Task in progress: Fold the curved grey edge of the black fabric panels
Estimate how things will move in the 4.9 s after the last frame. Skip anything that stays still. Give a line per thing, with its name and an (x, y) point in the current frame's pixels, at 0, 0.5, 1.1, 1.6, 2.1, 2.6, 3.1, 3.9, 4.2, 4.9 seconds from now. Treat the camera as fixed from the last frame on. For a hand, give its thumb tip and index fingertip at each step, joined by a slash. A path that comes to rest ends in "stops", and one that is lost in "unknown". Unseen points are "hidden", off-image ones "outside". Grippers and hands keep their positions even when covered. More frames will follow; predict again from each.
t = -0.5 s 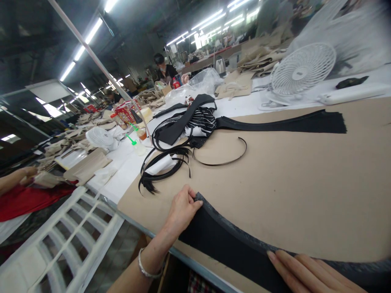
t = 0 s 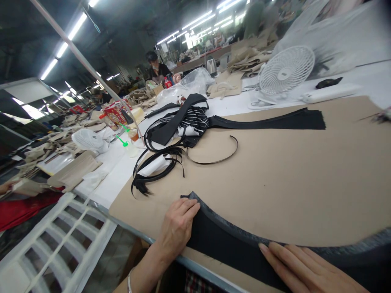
black fabric panel with curved grey edge: (278, 267) (281, 273) (296, 265) (286, 258) (273, 255) (267, 252) (266, 253) (227, 249) (225, 249) (228, 249)
left hand: (192, 211)/(202, 205) (192, 214)/(202, 205) (206, 231)/(215, 219) (199, 221)/(210, 216) (188, 215)/(199, 210) (187, 218)/(198, 209) (184, 216)/(194, 206) (181, 218)/(187, 210) stops

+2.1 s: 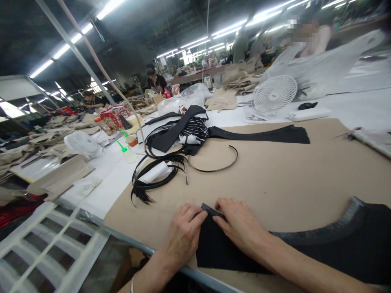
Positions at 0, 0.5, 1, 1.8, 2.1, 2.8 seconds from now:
black fabric panel with curved grey edge: (284, 255) (279, 253) (278, 254) (242, 252) stops
left hand: (199, 220)/(210, 215) (198, 224)/(208, 215) (194, 222)/(204, 212) (190, 225)/(196, 216) stops
right hand: (218, 217)/(217, 213) (215, 216)/(212, 214) (211, 215)/(208, 215) (201, 215)/(203, 224) (200, 216)/(205, 224) (203, 219)/(202, 221)

